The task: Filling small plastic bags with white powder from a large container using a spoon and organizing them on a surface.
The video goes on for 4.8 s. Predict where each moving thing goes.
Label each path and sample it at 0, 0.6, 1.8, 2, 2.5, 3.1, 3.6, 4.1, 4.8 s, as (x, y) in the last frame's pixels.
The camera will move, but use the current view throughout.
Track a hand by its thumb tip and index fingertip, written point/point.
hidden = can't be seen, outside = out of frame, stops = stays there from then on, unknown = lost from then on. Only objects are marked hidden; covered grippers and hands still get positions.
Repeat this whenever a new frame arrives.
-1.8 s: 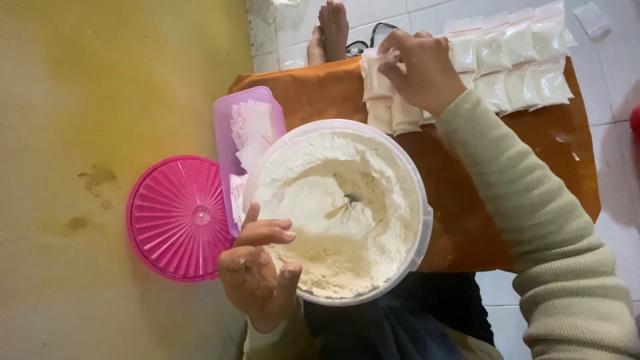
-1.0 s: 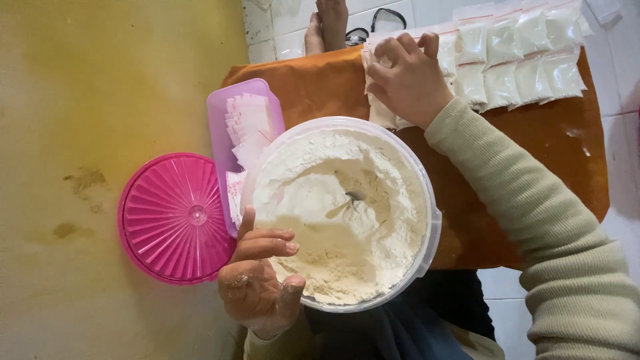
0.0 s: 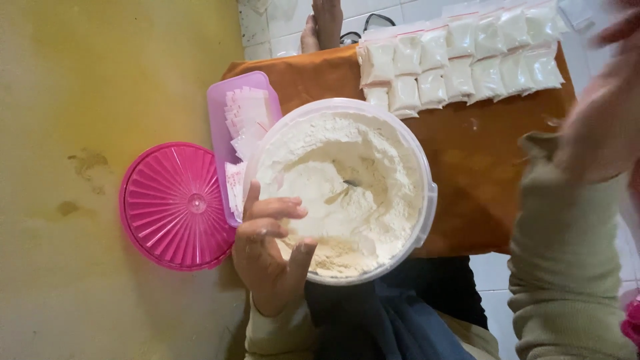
metal spoon: (351, 183) (351, 183) (356, 172) (353, 172) (361, 163) (360, 189) (364, 191) stops
left hand: (313, 236)/(280, 232) (307, 230)/(276, 233) (268, 220)/(261, 226) (269, 217)/(263, 221) (230, 184)/(215, 185) (225, 122)/(230, 116) (246, 112)/(253, 94) (244, 103)/(239, 105) (292, 210)/(268, 228)

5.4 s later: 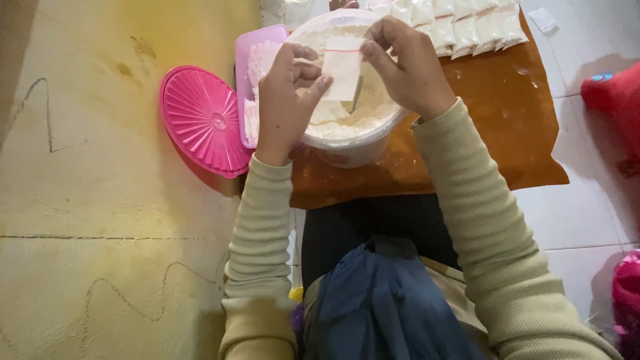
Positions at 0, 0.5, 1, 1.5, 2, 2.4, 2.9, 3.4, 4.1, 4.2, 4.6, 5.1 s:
small clear zip bag with red seal: (342, 68) (334, 74) (332, 76) (338, 74) (336, 77) (335, 78) (331, 80) (333, 69) (338, 62) (349, 57) (350, 64) (349, 62)
left hand: (327, 80)/(312, 58) (318, 66)/(317, 67) (318, 67)/(316, 70) (328, 76)/(322, 68) (328, 76)/(321, 59) (327, 74)/(317, 55) (325, 75)/(321, 66) (330, 82)/(322, 60) (357, 80)/(318, 32) (371, 87)/(336, 27) (362, 71)/(341, 47) (365, 83)/(339, 50)
right hand: (362, 47)/(366, 51) (356, 61)/(358, 57) (353, 64)/(359, 64) (356, 64)/(361, 64) (348, 79)/(340, 64) (351, 78)/(339, 64) (341, 85)/(350, 84) (343, 82)/(358, 79) (351, 71)/(370, 72) (351, 78)/(362, 73) (344, 94)/(354, 82) (349, 92)/(356, 85)

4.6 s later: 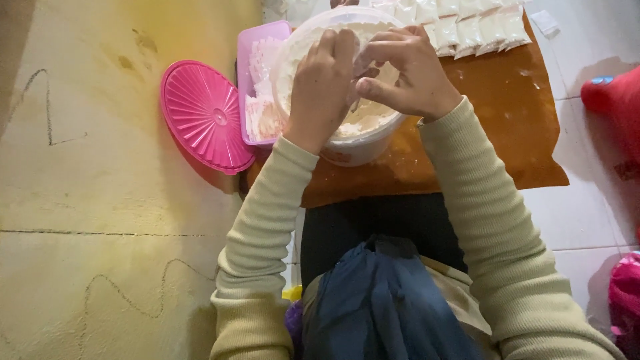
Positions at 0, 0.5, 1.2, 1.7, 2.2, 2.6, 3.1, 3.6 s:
metal spoon: (356, 103) (356, 103) (356, 103) (356, 103) (362, 92) (354, 95) (344, 61) (351, 70)
small clear zip bag with red seal: (358, 62) (357, 61) (358, 58) (346, 64) (286, 56) (280, 55) (290, 60) (298, 58)
left hand: (368, 70)/(349, 45) (371, 82)/(346, 48) (373, 79)/(349, 49) (365, 68)/(335, 48) (313, 51)/(295, 47) (302, 47)/(294, 44) (320, 57)/(299, 42) (326, 57)/(308, 48)
right hand: (352, 91)/(361, 80) (357, 89)/(362, 83) (354, 95)/(355, 80) (376, 60)/(360, 57) (378, 89)/(375, 74) (371, 79)/(368, 81) (357, 50)/(367, 52) (358, 58)/(366, 63)

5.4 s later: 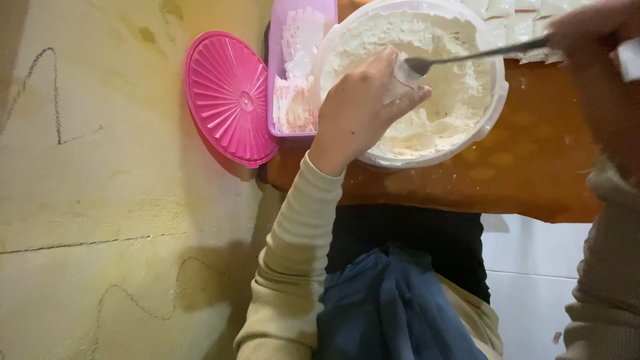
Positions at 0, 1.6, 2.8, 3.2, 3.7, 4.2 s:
metal spoon: (480, 54) (412, 70) (482, 65) (466, 57) (415, 78) (402, 79)
small clear zip bag with red seal: (402, 76) (369, 60) (406, 80) (397, 75) (360, 66) (361, 70)
left hand: (425, 91)/(396, 69) (403, 71)/(377, 49) (426, 98)/(394, 81) (425, 89)/(395, 74) (395, 75)/(379, 51) (397, 83)/(376, 56)
right hand: (535, 49)/(548, 43) (421, 51)/(425, 58) (536, 48)/(550, 47) (551, 77)/(565, 70) (440, 50)/(444, 60) (420, 57)/(421, 61)

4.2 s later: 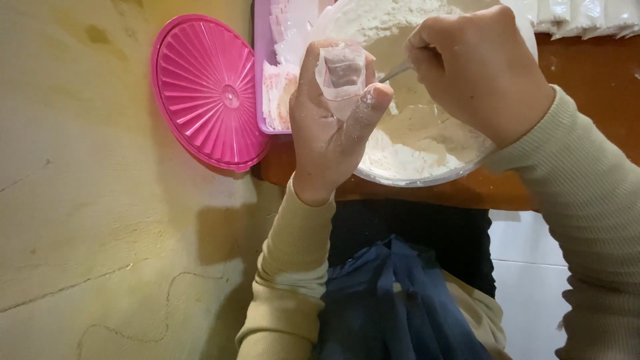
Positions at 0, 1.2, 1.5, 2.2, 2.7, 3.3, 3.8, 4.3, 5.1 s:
metal spoon: (398, 70) (464, 60) (487, 56) (431, 72) (398, 68) (412, 62) (449, 60) (495, 57) (435, 55)
small clear zip bag with red seal: (342, 76) (398, 84) (396, 79) (349, 61) (351, 70) (354, 72) (403, 81) (401, 77) (354, 70)
left hand: (386, 92)/(360, 57) (424, 100)/(382, 79) (422, 96)/(389, 70) (384, 76)/(359, 30) (397, 85)/(367, 51) (396, 85)/(367, 58) (427, 99)/(386, 50) (428, 96)/(387, 45) (392, 81)/(369, 55)

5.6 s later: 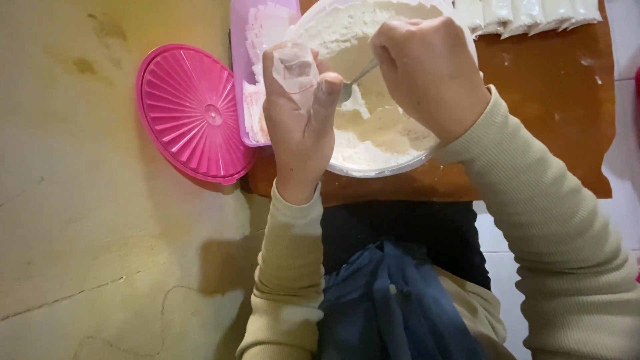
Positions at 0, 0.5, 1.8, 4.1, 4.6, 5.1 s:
metal spoon: (364, 72) (365, 75) hidden hidden (415, 36) (372, 78)
small clear zip bag with red seal: (296, 73) (303, 75) (349, 76) (375, 62) (364, 56) (313, 48)
left hand: (334, 78)/(307, 49) (338, 81)/(319, 40) (384, 88)/(351, 63) (395, 89)/(364, 53) (388, 74)/(363, 73) (337, 58)/(325, 24)

